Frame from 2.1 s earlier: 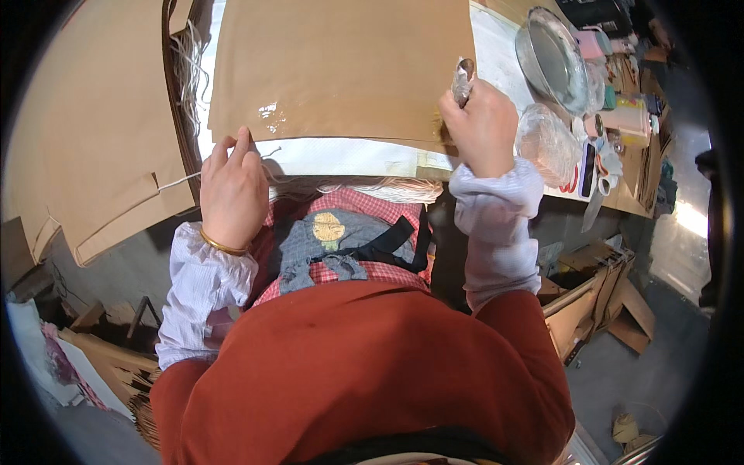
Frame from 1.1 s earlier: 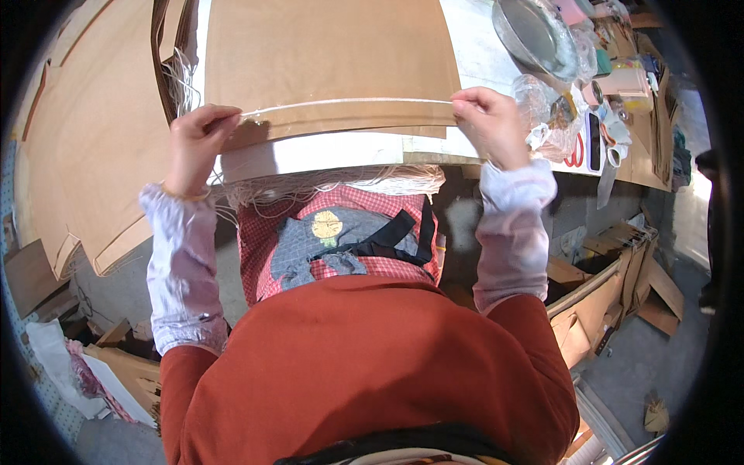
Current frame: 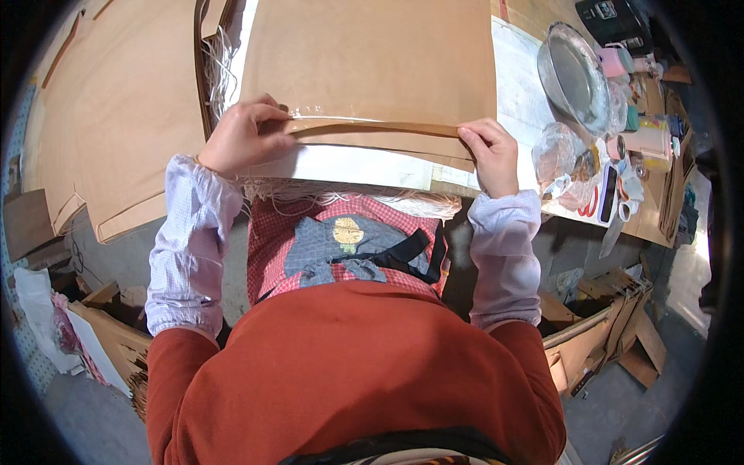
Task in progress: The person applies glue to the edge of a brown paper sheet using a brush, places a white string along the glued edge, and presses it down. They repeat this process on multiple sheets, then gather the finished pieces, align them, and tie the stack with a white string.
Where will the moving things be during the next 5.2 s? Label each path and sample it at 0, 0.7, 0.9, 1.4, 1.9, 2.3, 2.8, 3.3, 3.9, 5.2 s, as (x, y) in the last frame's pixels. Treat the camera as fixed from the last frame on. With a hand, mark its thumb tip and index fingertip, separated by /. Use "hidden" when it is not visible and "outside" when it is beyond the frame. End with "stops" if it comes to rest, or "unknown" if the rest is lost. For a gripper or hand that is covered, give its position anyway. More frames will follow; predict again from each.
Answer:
glue brush with wrapped handle: (571, 177) (571, 177) (571, 177) (571, 177) (571, 177) (571, 177) (573, 175) (399, 128) (487, 124) (577, 180)
brown paper bag: (370, 64) (370, 62) (374, 57) (379, 30) (260, 29) (151, 89) (131, 98) stops
brown paper bag: hidden hidden hidden hidden (365, 57) (365, 57) (365, 57) (365, 57) (370, 80) (382, 74)
white string: (349, 119) hidden hidden hidden hidden (208, 181) stops
left hand: (289, 135)/(286, 116) (318, 146)/(278, 94) (289, 124)/(258, 89) (274, 121)/(251, 90) (153, 196)/(132, 185) (89, 217)/(75, 215) (313, 210)/(316, 201) (293, 216)/(295, 208) (297, 165)/(293, 155) (283, 109)/(285, 102)
right hand: (461, 133)/(461, 129) (422, 137)/(461, 108) (465, 134)/(493, 121) (498, 130)/(503, 121) (425, 133)/(427, 116) (236, 196)/(229, 165) (570, 195)/(575, 169) (390, 118)/(395, 122) (477, 107)/(489, 123) (504, 140)/(502, 135)

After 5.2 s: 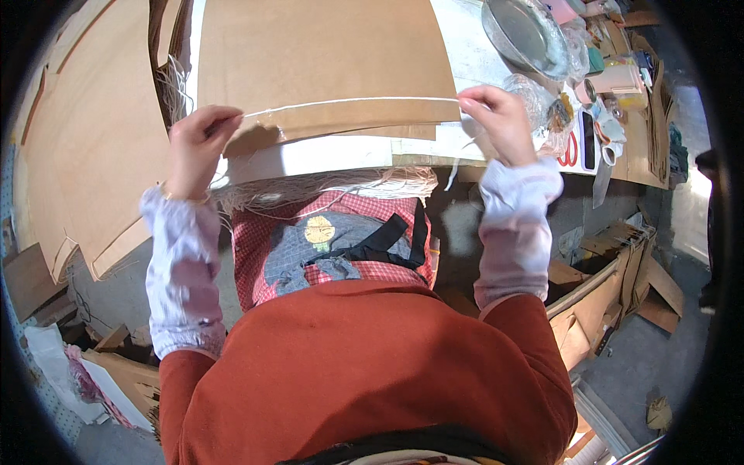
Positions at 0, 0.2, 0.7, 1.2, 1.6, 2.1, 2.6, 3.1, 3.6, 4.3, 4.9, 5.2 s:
glue brush with wrapped handle: (549, 126) (549, 126) (549, 126) (549, 126) (549, 126) (549, 126) (549, 126) (549, 126) (540, 123) (565, 60) (555, 58) (300, 102)
brown paper bag: (325, 64) (325, 64) (321, 67) (311, 59) (312, 63) (316, 45) (296, 27) (95, 134) stops
white string: (349, 99) (349, 103) (349, 105) (255, 122) (205, 149) (437, 143) (445, 152) (203, 205) (189, 209) (164, 217) stops
left hand: (237, 118)/(238, 112) (249, 123)/(246, 121) (240, 128)/(246, 110) (251, 130)/(245, 119) (288, 112)/(269, 84) (269, 131)/(223, 106) (237, 153)/(229, 160) (82, 267)/(90, 267) (204, 173)/(184, 150) (279, 215)/(280, 202) (273, 220)/(276, 210) (258, 212)/(255, 212)
right hand: (461, 102)/(458, 98) (445, 103)/(453, 99) (434, 115)/(446, 99) (420, 101)/(420, 101) (380, 95)/(400, 62) (433, 102)/(453, 93) (454, 118)/(455, 100) (191, 178)/(184, 151) (532, 138)/(531, 119) (563, 48)/(563, 62) (576, 51)/(571, 61) (308, 115)/(306, 99)

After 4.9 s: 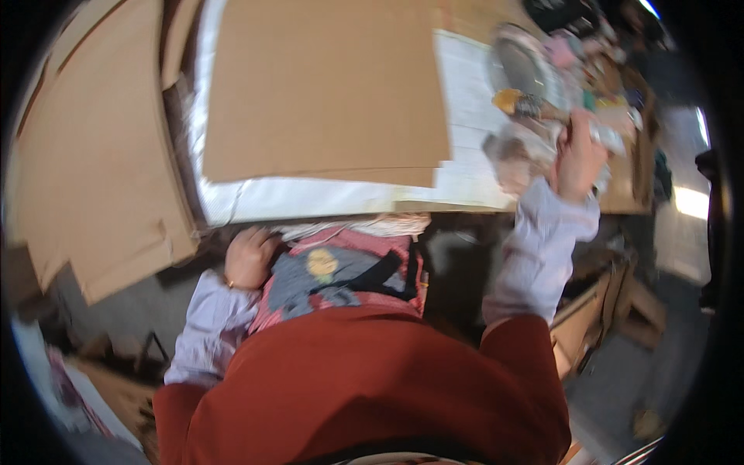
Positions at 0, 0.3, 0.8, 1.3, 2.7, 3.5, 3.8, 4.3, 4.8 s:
glue brush with wrapped handle: (556, 116) (335, 154) (287, 146) (436, 131) (532, 166) stops
brown paper bag: (325, 84) (325, 84) (322, 89) (323, 105) (331, 97) (325, 86) (323, 89) (328, 82) (319, 62)
white string: hidden hidden hidden hidden (344, 143) (409, 178) (404, 175) (411, 179) (463, 191)
left hand: (272, 251)/(276, 241) (265, 248)/(262, 247) (246, 204)/(247, 189) (239, 204)/(240, 191) (234, 152)/(230, 144) (247, 159)/(242, 143) (240, 136)/(228, 128) (266, 162)/(228, 124) (226, 166)/(198, 137)
right hand: (575, 109)/(569, 117) (326, 164)/(324, 147) (278, 157)/(278, 147) (425, 126)/(437, 128) (438, 148)/(445, 142) (413, 136)/(415, 134) (406, 128)/(419, 110) (416, 143)/(444, 127) (458, 160)/(458, 135)

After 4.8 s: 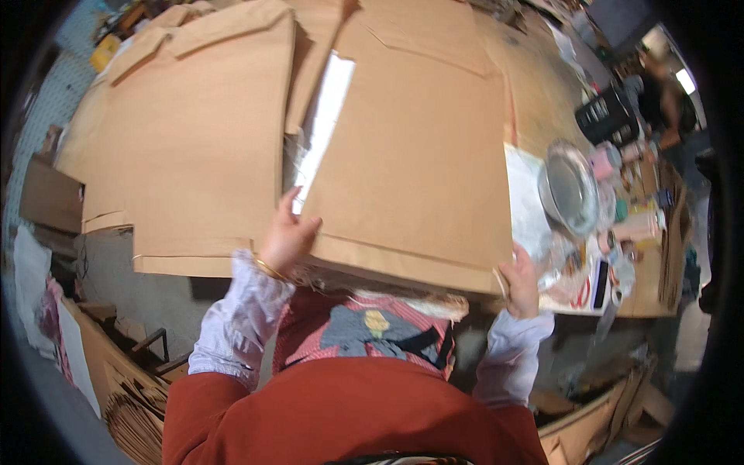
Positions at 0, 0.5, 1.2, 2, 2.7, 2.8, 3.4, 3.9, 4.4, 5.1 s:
glue brush with wrapped handle: (560, 267) (560, 267) (562, 269) (389, 206) (519, 227) (574, 246) (567, 272) stops
brown paper bag: (413, 157) (240, 142) (198, 150) stops
brown paper bag: hidden (404, 159) (404, 159) (394, 180) (414, 189) (415, 189) (425, 196) (417, 187) stops
white string: (502, 282) (326, 254) (287, 256) (287, 256) (287, 256) (287, 256) hidden hidden hidden hidden
white string: hidden hidden hidden hidden hidden hidden (402, 285) (424, 225) (429, 227) (467, 237)
left hand: (316, 217)/(298, 184) (146, 256)/(128, 244) (342, 296)/(344, 290) (340, 271)/(339, 262) (335, 248)/(336, 240) (337, 248)/(337, 241) (331, 259)/(333, 256) (339, 208)/(335, 205) (342, 217)/(353, 207) (363, 218)/(361, 197)
right hand: (502, 259)/(506, 238) (341, 230)/(341, 206) (561, 287)/(562, 265) (379, 200)/(383, 206) (529, 219)/(527, 223) (573, 241)/(570, 239) (453, 300)/(446, 294) (491, 241)/(505, 234) (487, 241)/(501, 229) (449, 227)/(463, 201)

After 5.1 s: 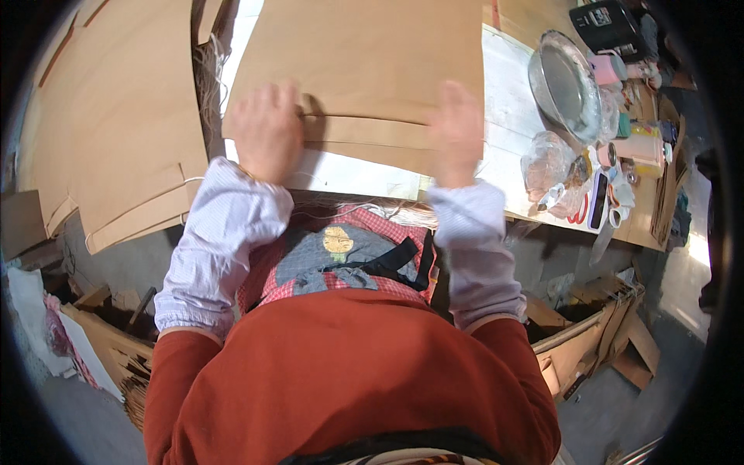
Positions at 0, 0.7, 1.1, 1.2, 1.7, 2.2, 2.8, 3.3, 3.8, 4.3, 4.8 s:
glue brush with wrapped handle: (566, 183) (566, 183) (566, 183) (566, 183) (566, 183) (566, 184) (606, 130) (609, 139) (334, 140) (410, 139) (493, 151)
brown paper bag: (363, 67) (374, 27) (332, 20) (252, 13) (140, 91) (130, 111) stops
brown paper bag: hidden hidden hidden hidden (347, 31) (372, 55) (378, 64) (378, 64) (369, 76) (367, 85) (371, 93)
white string: (439, 130) (491, 144) (383, 164) (351, 171) (217, 213) (209, 207) (199, 199) stops
left hand: (305, 119)/(299, 95) (285, 115)/(254, 84) (215, 154)/(214, 157) (157, 189)/(166, 191) (86, 216)/(82, 221) (254, 107)/(231, 91) (287, 227)/(289, 216) (285, 219)/(288, 213) (271, 198)/(271, 185) (279, 194)/(275, 186) (263, 194)/(262, 189)
right hand: (417, 119)/(434, 87) (496, 126)/(499, 116) (465, 147)/(463, 128) (423, 140)/(421, 120) (276, 226)/(260, 205) (560, 205)/(569, 182) (614, 119)/(609, 130) (615, 130)/(610, 139) (328, 148)/(333, 133) (398, 131)/(409, 141) (503, 140)/(503, 146)

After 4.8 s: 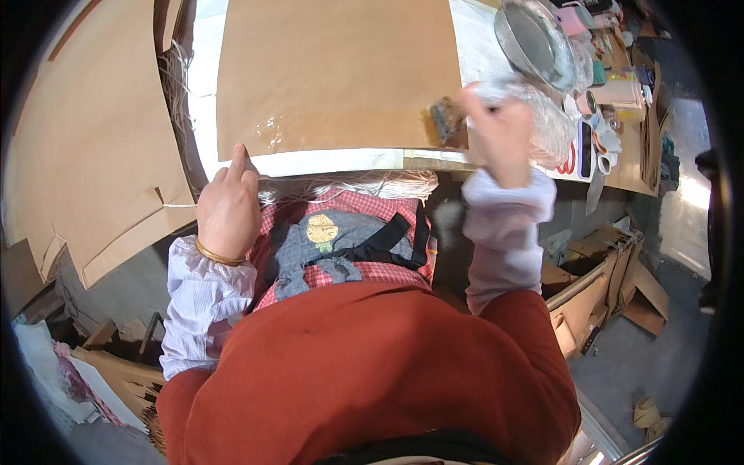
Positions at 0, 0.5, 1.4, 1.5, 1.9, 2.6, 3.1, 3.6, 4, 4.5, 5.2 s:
glue brush with wrapped handle: (471, 108) (550, 142) stops
brown paper bag: (337, 72) (353, 73) (342, 78) (345, 77) (336, 71) (334, 69) (336, 70) (336, 71) (336, 72) (330, 72) (327, 68)
white string: hidden (319, 230) (351, 123) (356, 125) (353, 119) (351, 119) (353, 121) (356, 120) (355, 120) (337, 122) (434, 132)
left hand: (244, 191)/(243, 186) (270, 258)/(274, 255) (234, 128)/(230, 122) (237, 131)/(238, 124) (247, 142)/(257, 125) (245, 140)/(255, 123) (245, 139)/(253, 124) (245, 140)/(252, 125) (243, 139)/(251, 123) (250, 145)/(253, 127) (294, 143)/(286, 102)
right hand: (479, 95)/(479, 103) (396, 201)/(384, 183) (448, 135)/(462, 127) (451, 131)/(463, 118) (441, 132)/(452, 130) (438, 128)/(445, 124) (435, 133)/(446, 127) (435, 133)/(446, 127) (431, 126)/(445, 127) (429, 137)/(432, 122) (349, 146)/(359, 100)

